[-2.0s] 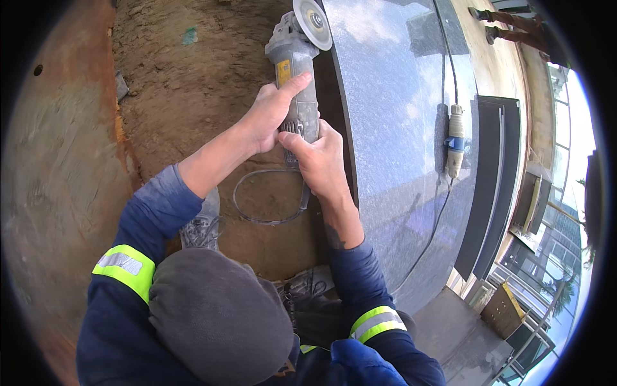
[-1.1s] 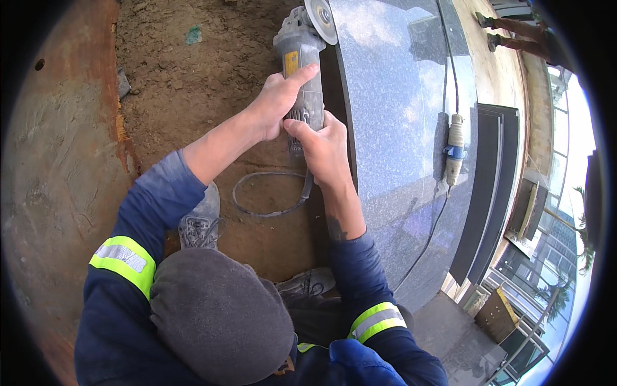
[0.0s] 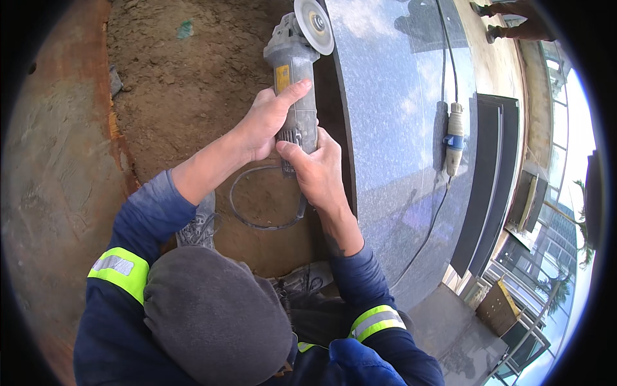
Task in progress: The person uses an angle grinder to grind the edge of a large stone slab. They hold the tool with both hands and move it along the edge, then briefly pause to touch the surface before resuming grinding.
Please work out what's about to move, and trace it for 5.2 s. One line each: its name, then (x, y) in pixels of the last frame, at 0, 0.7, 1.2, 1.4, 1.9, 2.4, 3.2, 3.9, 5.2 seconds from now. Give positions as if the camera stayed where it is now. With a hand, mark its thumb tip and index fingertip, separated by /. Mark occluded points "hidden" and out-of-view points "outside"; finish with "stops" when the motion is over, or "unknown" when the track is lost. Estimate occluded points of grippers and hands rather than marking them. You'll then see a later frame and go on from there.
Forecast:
grey corded angle grinder: (296, 86) (298, 73) (299, 53) (298, 49) (297, 91) (299, 89) (300, 60) (299, 102) (300, 64)
left hand: (306, 83)/(309, 102) (310, 67)/(312, 90) (310, 48)/(312, 71) (311, 44)/(313, 67) (307, 86)/(310, 104) (310, 85)/(312, 104) (309, 52)/(311, 75) (308, 97)/(311, 115) (310, 56)/(310, 79)
right hand: (283, 144)/(289, 136) (288, 127)/(291, 123) (286, 102)/(291, 101) (287, 94)/(290, 94) (287, 150)/(291, 142) (287, 149)/(292, 141) (287, 109)/(289, 108) (288, 161)/(292, 151) (286, 113)/(290, 112)

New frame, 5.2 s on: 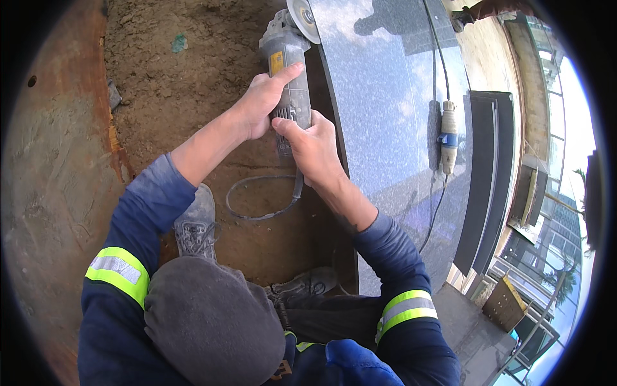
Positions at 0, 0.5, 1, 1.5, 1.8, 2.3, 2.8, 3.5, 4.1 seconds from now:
grey corded angle grinder: (289, 73) (291, 111) (292, 118) (291, 95) (290, 83) (291, 101) (294, 128) (293, 105) (293, 84)
left hand: (299, 64)/(301, 87) (300, 103)/(303, 121) (300, 113)/(303, 127) (300, 88)/(303, 107) (300, 75)/(302, 96) (301, 95)/(304, 112) (301, 122)/(305, 136) (302, 98)/(305, 116) (302, 77)/(304, 98)
right hand: (278, 122)/(282, 120) (281, 168)/(286, 158) (282, 174)/(287, 167) (281, 148)/(286, 144) (278, 133)/(284, 132) (282, 157)/(288, 151) (283, 185)/(290, 176) (284, 159)/(290, 154) (283, 133)/(287, 133)

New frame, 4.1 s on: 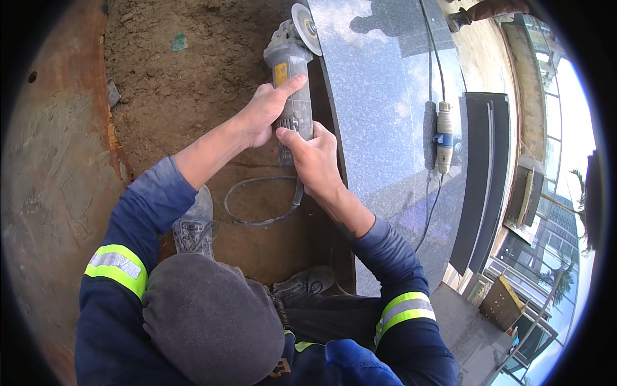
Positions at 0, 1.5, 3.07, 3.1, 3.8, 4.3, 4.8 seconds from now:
grey corded angle grinder: (292, 84) (292, 118) (294, 147) (293, 148) (296, 126) (294, 104) (295, 130)
left hand: (301, 77)/(302, 98) (301, 112)/(305, 128) (301, 145)/(303, 156) (302, 147)/(303, 157) (304, 120)/(307, 133) (303, 98)/(305, 117) (301, 125)/(304, 137)
right hand: (282, 132)/(285, 132) (282, 170)/(288, 167) (282, 204)/(290, 194) (282, 205)/(291, 194) (285, 178)/(293, 175) (285, 156)/(290, 153) (284, 184)/(292, 178)

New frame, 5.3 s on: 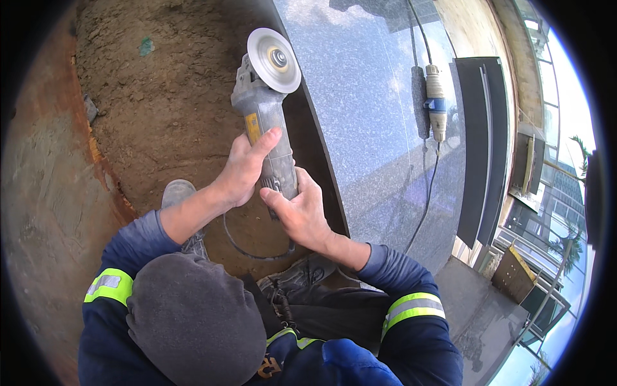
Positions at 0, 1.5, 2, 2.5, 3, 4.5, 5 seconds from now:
grey corded angle grinder: (268, 132) (268, 127) (271, 141) (269, 124) (266, 106) (270, 140) (268, 122)
left hand: (275, 129)/(282, 139) (274, 121)/(283, 135) (272, 137)/(282, 145) (274, 119)/(281, 134) (269, 98)/(280, 116) (274, 136)/(283, 147) (271, 117)/(281, 132)
right hand: (264, 191)/(276, 180) (267, 185)/(277, 176) (270, 200)/(278, 183) (267, 183)/(274, 174) (263, 164)/(271, 156) (269, 198)/(279, 186) (264, 181)/(275, 173)

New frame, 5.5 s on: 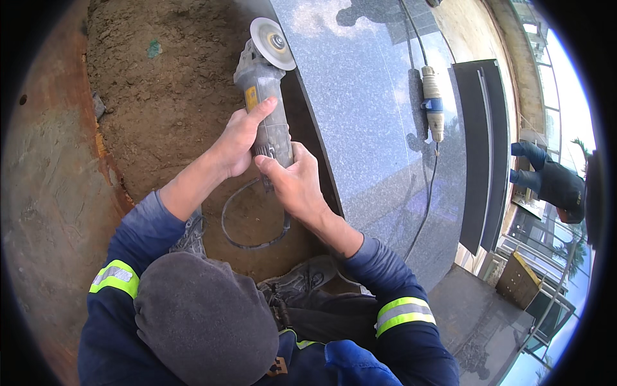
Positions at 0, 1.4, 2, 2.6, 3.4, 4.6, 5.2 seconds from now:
grey corded angle grinder: (266, 104) (271, 140) (269, 115) (269, 131) (272, 144) (273, 145) (275, 160)
left hand: (269, 98)/(279, 114) (273, 135)/(284, 148) (274, 107)/(282, 126) (273, 126)/(281, 141) (274, 140)/(284, 151) (280, 139)/(287, 153) (277, 157)/(287, 165)
right hand: (261, 158)/(270, 154) (266, 197)/(278, 185) (264, 169)/(275, 164) (263, 190)/(276, 180) (267, 201)/(280, 189) (270, 199)/(281, 188) (271, 218)/(284, 199)

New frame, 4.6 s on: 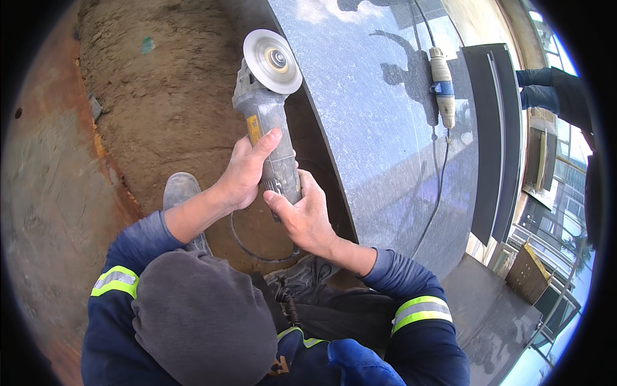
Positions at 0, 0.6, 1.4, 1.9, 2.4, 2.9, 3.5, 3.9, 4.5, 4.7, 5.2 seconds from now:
grey corded angle grinder: (269, 134) (272, 150) (269, 118) (269, 123) (278, 161) (276, 150) (274, 128) (272, 115) (278, 158) (279, 165) (279, 153)
left hand: (276, 128)/(285, 142) (273, 147)/(287, 155) (273, 111)/(284, 127) (273, 117)/(284, 132) (282, 162)/(292, 164) (280, 147)/(291, 153) (277, 122)/(288, 136) (275, 107)/(286, 122) (280, 157)/(290, 160) (282, 167)/(291, 168) (282, 153)/(293, 159)
right hand: (268, 192)/(281, 180) (270, 212)/(284, 191) (266, 174)/(279, 167) (268, 181)/(279, 172) (278, 220)/(291, 199) (275, 209)/(288, 191) (272, 183)/(284, 175) (270, 171)/(279, 166) (277, 216)/(291, 195) (279, 223)/(293, 199) (278, 211)/(291, 192)

